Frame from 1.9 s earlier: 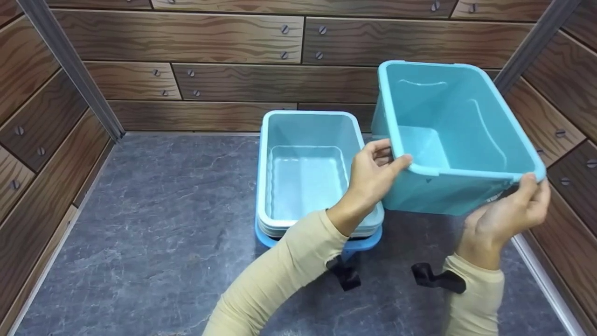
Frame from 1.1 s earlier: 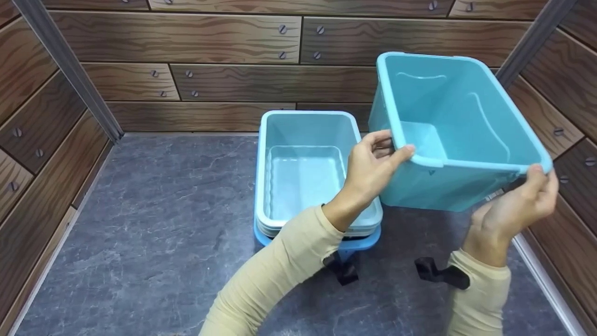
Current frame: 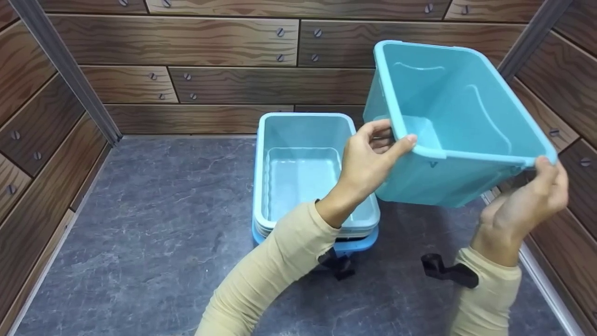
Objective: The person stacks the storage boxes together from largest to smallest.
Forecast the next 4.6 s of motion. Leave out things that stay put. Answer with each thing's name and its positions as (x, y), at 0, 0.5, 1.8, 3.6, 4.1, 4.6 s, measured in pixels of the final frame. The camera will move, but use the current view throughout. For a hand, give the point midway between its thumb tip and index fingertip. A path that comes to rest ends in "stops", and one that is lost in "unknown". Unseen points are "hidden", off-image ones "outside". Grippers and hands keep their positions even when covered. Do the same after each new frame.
deep turquoise plastic storage box: (450, 123) (452, 121) (424, 118) (401, 118) (395, 116) (391, 117)
left hand: (410, 137) (412, 133) (384, 127) (352, 123) (344, 120) (338, 119)

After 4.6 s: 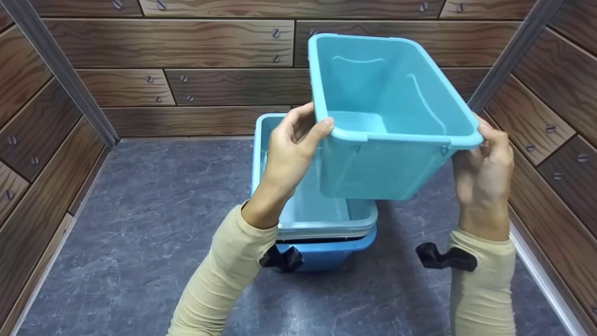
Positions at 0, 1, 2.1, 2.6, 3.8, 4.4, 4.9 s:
deep turquoise plastic storage box: (386, 116) (369, 115) (348, 116) (338, 118) (325, 127) (323, 132) (321, 135)
left hand: (334, 119) (315, 123) (290, 124) (281, 126) (267, 137) (265, 144) (265, 148)
right hand: (471, 124) (456, 121) (432, 120) (424, 122) (407, 126) (400, 132) (397, 135)

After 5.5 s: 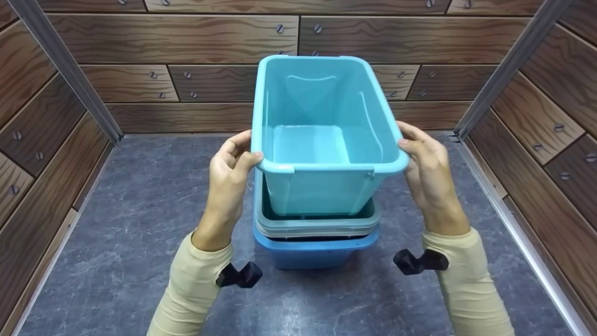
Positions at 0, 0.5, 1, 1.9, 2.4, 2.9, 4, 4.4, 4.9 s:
deep turquoise plastic storage box: (325, 135) (323, 138) (321, 140) (321, 147) (320, 148) (320, 150) (316, 154) stops
left hand: (269, 148) (268, 151) (268, 155) (268, 164) (268, 167) (268, 171) (267, 177) stops
right hand: (399, 136) (395, 140) (393, 143) (388, 151) (388, 154) (387, 157) (382, 163) (381, 166) (380, 168)

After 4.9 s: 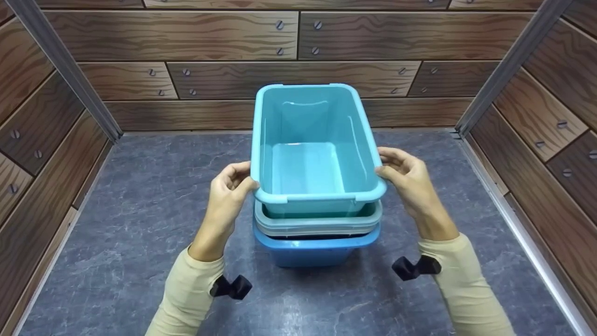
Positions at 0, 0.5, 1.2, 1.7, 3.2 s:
right hand: (381, 166) (381, 167) (380, 172) (379, 173) (378, 178)

